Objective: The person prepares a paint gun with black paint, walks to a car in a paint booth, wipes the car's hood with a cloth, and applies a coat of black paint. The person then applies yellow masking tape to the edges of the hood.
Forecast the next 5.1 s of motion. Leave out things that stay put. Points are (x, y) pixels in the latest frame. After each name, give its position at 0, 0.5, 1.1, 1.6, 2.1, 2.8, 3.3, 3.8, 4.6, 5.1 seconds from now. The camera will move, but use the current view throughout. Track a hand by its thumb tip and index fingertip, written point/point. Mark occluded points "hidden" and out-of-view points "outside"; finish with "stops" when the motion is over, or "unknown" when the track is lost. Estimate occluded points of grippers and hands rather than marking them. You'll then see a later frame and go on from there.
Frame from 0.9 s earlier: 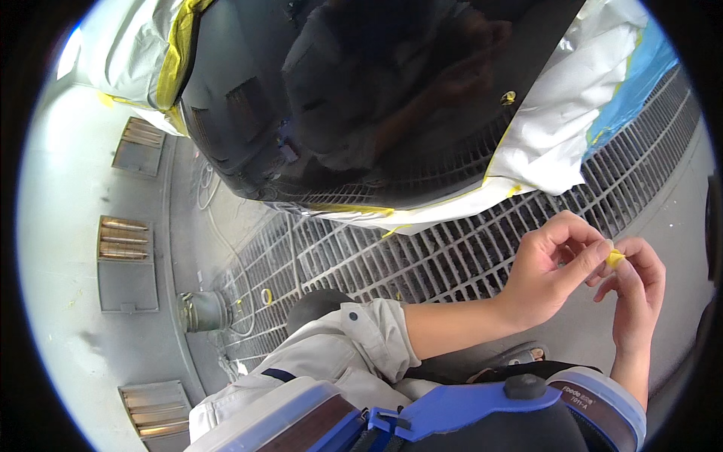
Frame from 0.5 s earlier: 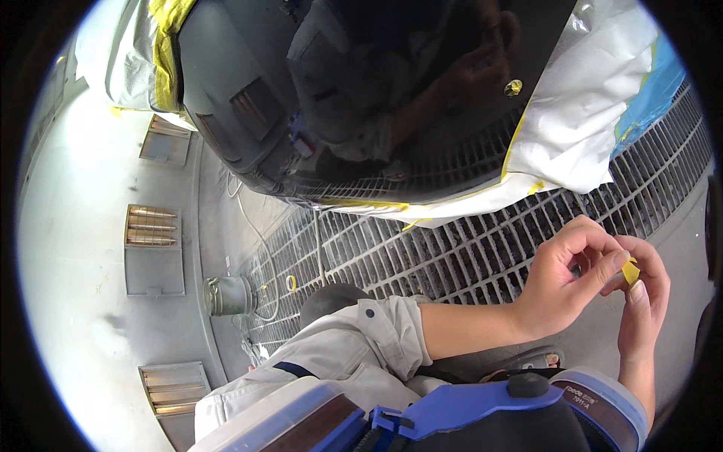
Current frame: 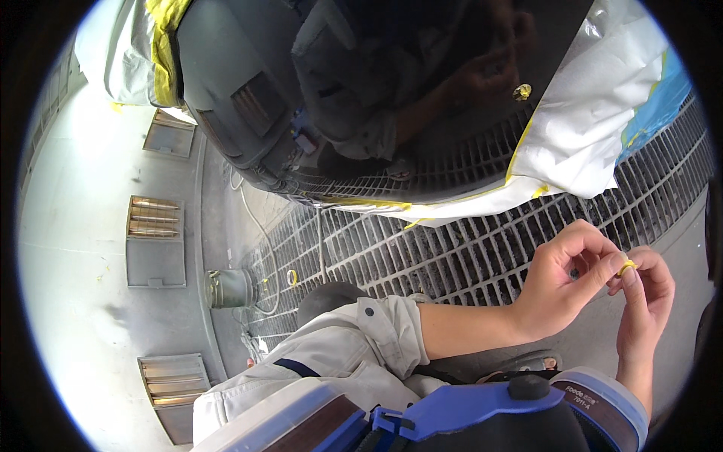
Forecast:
small piece of yellow masking tape: (627, 267) (629, 270) (626, 303) (628, 326) hidden hidden (496, 300) (508, 312) (493, 328) hidden
left hand: (614, 265)/(614, 263) (612, 268)/(615, 266) (599, 311)/(604, 299) (569, 358)/(568, 346) (463, 403)/(452, 391) (464, 405)/(453, 383) (472, 403)/(455, 381) (474, 379)/(464, 362) (481, 379)/(473, 362) (477, 376)/(470, 362)
right hand: (623, 268)/(622, 271) (627, 270)/(626, 268) (619, 307)/(629, 301) (634, 331)/(635, 326) (495, 309)/(508, 311) (481, 314)/(502, 318) (501, 307)/(500, 303) (505, 314)/(508, 309) (485, 312)/(507, 327) (483, 302)/(493, 315)

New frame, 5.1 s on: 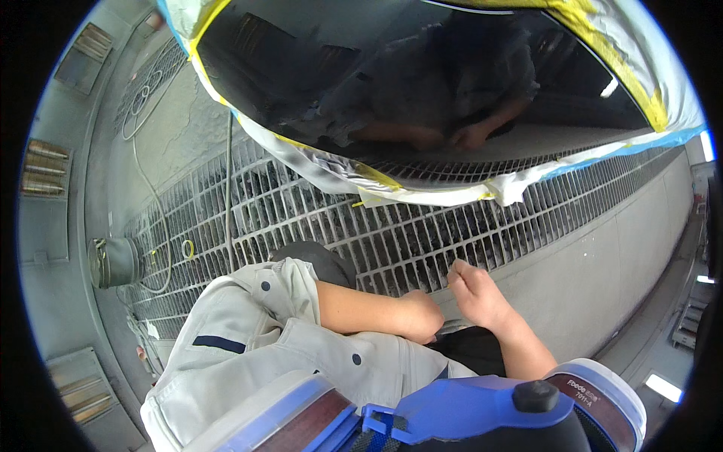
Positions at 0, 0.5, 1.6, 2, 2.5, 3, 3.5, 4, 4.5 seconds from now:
left hand: (429, 339)/(419, 328) (421, 339)/(413, 324) (422, 332)/(413, 325) (306, 387)/(312, 358) outside/(182, 442) unknown
right hand: (450, 274)/(455, 285) (460, 264)/(469, 266) (492, 275)/(497, 258) (443, 375)/(452, 369) outside outside unknown

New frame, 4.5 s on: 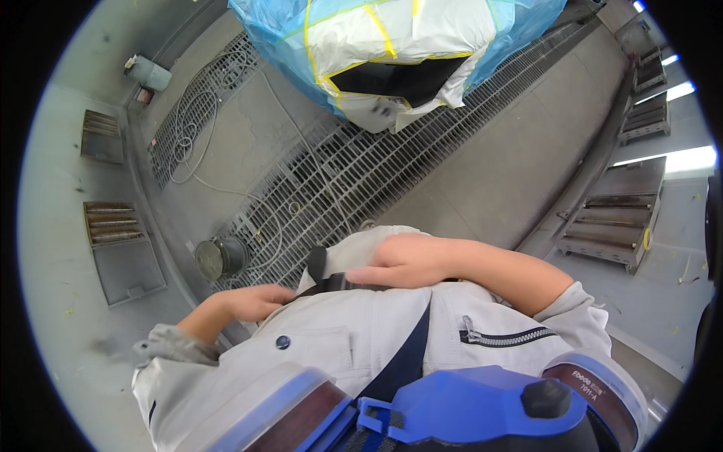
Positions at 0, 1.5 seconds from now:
left hand: (293, 318)/(300, 319) (359, 294)/(362, 280)
right hand: (359, 281)/(397, 284) (561, 232)/(567, 225)

